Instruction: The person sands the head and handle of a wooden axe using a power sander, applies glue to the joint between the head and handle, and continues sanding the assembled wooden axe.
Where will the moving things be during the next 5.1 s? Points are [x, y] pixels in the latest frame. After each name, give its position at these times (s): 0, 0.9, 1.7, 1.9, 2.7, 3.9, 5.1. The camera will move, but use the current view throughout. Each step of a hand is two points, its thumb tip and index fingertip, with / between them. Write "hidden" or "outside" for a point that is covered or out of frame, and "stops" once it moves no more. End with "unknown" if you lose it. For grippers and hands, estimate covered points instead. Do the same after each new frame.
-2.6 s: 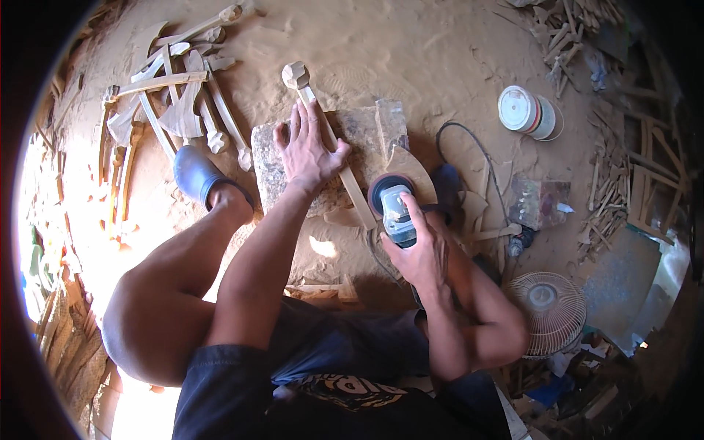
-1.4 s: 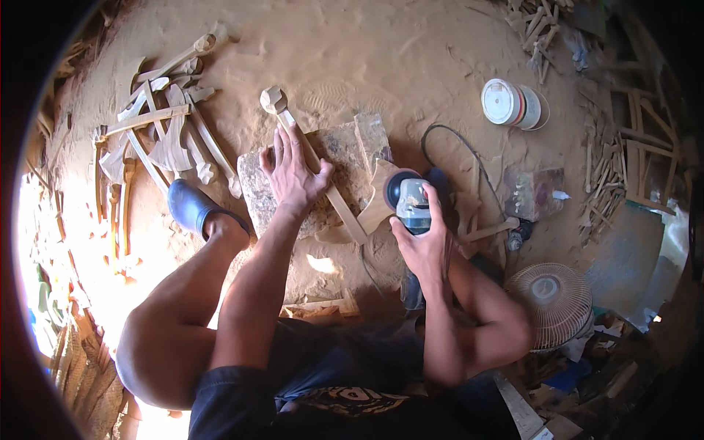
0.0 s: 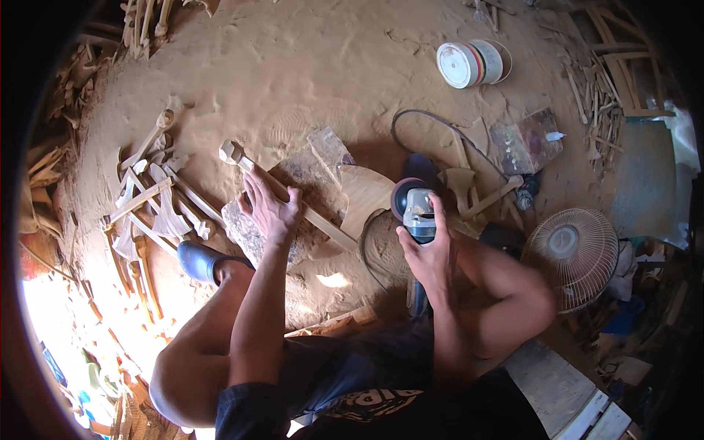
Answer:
wooden axe: [317, 220] [330, 202] [323, 198] [330, 197] [332, 194] stops
blue-grey power sander: [420, 225] [452, 198] [355, 155] [368, 143] [382, 142] [393, 114] [416, 130]
left hand: [291, 189]/[249, 167] [321, 210]/[321, 197] [332, 205]/[325, 190] stops
right hand: [402, 229]/[432, 194] [434, 197]/[478, 157] [334, 161]/[336, 110] [347, 146]/[357, 99] [361, 135]/[377, 91] [362, 110]/[371, 69] [383, 112]/[405, 79]

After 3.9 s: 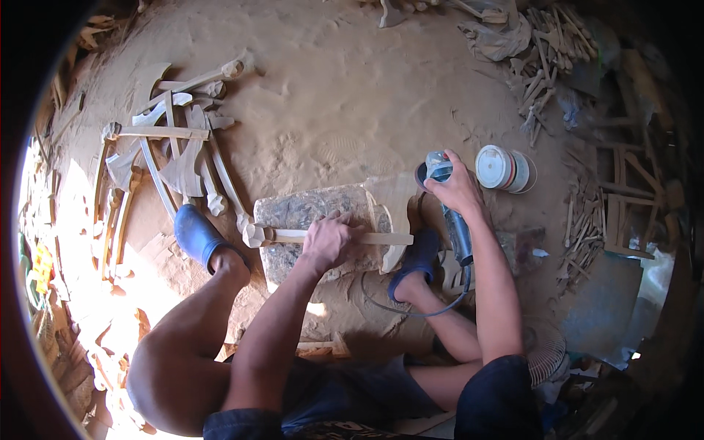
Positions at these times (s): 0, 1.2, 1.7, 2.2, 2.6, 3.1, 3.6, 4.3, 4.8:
wooden axe: [363, 238] [370, 237] [322, 237] [341, 212] [366, 207] [359, 214] [366, 210] [388, 223] [392, 227]
blue-grey power sander: [449, 198] [457, 219] [472, 300] [462, 327] [448, 330] [434, 295] [431, 290] [434, 297] [422, 298]
left hand: [361, 249]/[363, 231] [360, 248]/[362, 231] [326, 203]/[321, 186] [373, 168]/[369, 171] [382, 195]/[371, 203] [382, 204]/[378, 203] [382, 197]/[380, 196] [401, 212]/[395, 214] [408, 219]/[401, 219]
right hand: [429, 183]/[449, 151] [444, 193]/[468, 173] [484, 285]/[501, 268] [478, 317]/[462, 302] [463, 310]/[467, 301] [442, 272]/[450, 264] [440, 263]/[427, 272] [448, 273]/[429, 282] [433, 269]/[414, 282]

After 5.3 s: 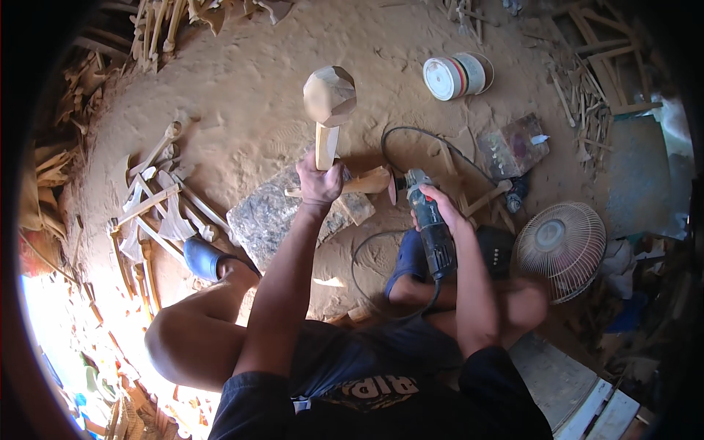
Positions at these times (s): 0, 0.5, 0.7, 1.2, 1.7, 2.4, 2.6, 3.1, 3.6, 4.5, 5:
wooden axe: [326, 172] [324, 170] [325, 170] [313, 171] [282, 200] [283, 222] [285, 222] [286, 223] [286, 224] [274, 223] [277, 224]
blue-grey power sander: [428, 218] [435, 207] [435, 212] [417, 225] [438, 201] [319, 195] [323, 197] [325, 190] [330, 174] [300, 227] [304, 218]
left hand: [338, 162]/[334, 155] [338, 159]/[333, 153] [334, 158]/[330, 154] [320, 150]/[317, 151] [276, 155]/[276, 158] [263, 155]/[276, 171] [265, 154]/[276, 170] [266, 153]/[277, 170] [265, 154]/[276, 172] [247, 165]/[253, 174] [247, 166]/[253, 173]
right hand: [422, 187]/[415, 202] [418, 177]/[423, 176] [418, 184]/[419, 191] [406, 193]/[402, 214] [427, 182]/[439, 173] [332, 212]/[313, 164] [335, 215]/[316, 168] [336, 208]/[318, 160] [342, 198]/[324, 148] [313, 244]/[292, 197] [321, 240]/[294, 197]

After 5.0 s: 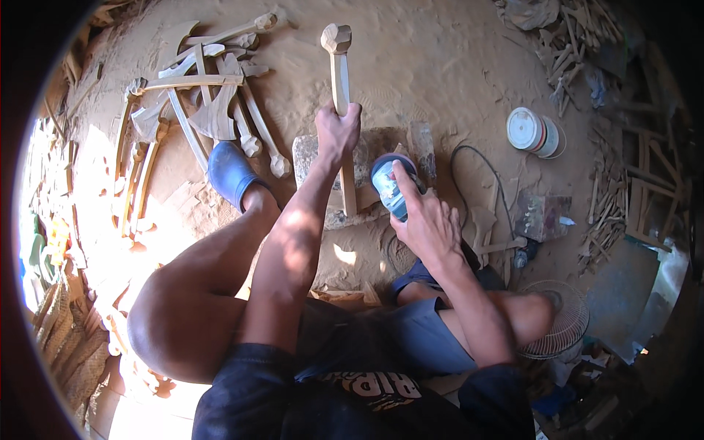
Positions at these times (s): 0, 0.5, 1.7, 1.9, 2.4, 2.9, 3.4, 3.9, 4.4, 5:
wooden axe: [348, 178] [344, 171] [350, 184] [343, 187] [346, 192] stops
blue-grey power sander: [395, 191] [440, 172] [475, 231] [456, 228] [439, 226] [448, 227] [450, 229] [421, 232] [419, 230] [426, 220]
left hand: [353, 104]/[350, 114] [346, 101]/[343, 112] [337, 122]/[333, 136] [333, 122]/[328, 138] [332, 126]/[327, 139] [329, 127]/[325, 141] stops
right hand: [397, 220]/[398, 166] [437, 198]/[455, 143] [469, 236]/[501, 205] [448, 234]/[477, 199] [431, 232]/[457, 198] [438, 231]/[466, 200] [441, 233]/[471, 200] [414, 244]/[438, 198] [410, 242]/[434, 198] [415, 230]/[440, 188]

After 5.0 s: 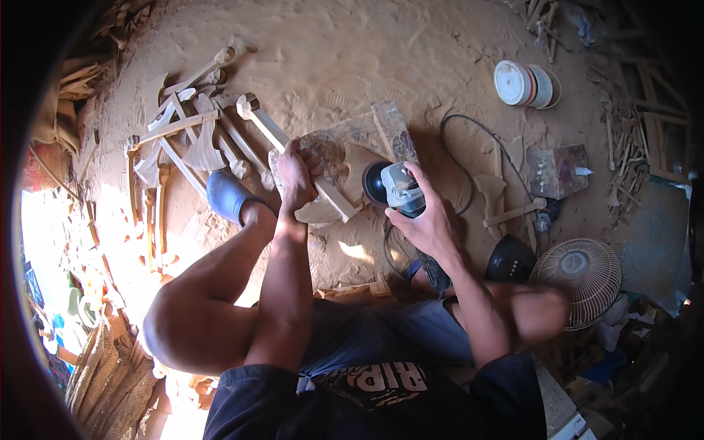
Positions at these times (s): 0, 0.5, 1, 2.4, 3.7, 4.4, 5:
wooden axe: [328, 191] [328, 192] [329, 193] [153, 199] [157, 231] [181, 168] [149, 146]
blue-grey power sander: [407, 200] [419, 199] [408, 198] [367, 196] [355, 179] stops
small white glue bottle: [583, 172] [583, 172] [583, 172] [583, 172] [583, 172] [583, 172] [583, 186]
right hand: [390, 212]/[407, 164] [402, 212]/[422, 163] [392, 212]/[412, 165] [381, 169]/[334, 188] unknown

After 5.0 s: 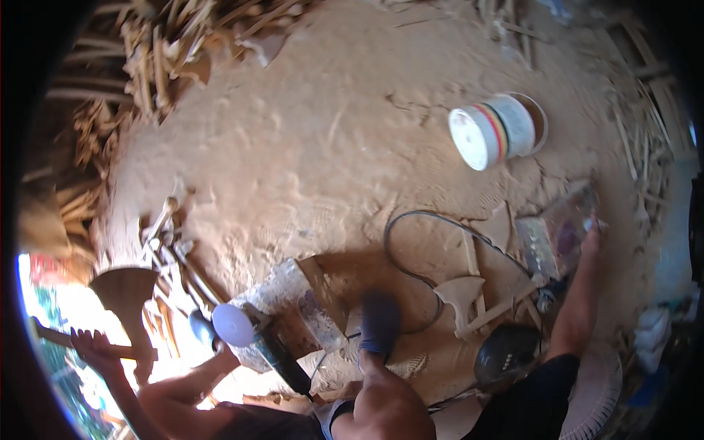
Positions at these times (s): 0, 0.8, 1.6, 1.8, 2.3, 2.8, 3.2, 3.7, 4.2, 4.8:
wooden axe: [121, 351] [153, 399] [151, 420] [146, 413] [153, 426] outside outside [195, 438] stops
small white glue bottle: [594, 224] [299, 282] [318, 280] hidden hidden hidden hidden hidden hidden [202, 381]
left hand: [82, 341]/[80, 339] [87, 374]/[99, 387] [99, 394]/[106, 401] [98, 388]/[105, 395] [102, 388]/[111, 393] [107, 404]/[117, 413] [131, 416]/[140, 418] [140, 408]/[148, 413] stops
right hand: [585, 207]/[590, 220] [283, 299]/[280, 281] [298, 219]/[297, 213] [304, 232]/[302, 227] [190, 251]/[192, 244] outside/[137, 436] outside [215, 381]/[199, 348] [293, 290]/[294, 274] [172, 429]/[163, 415]

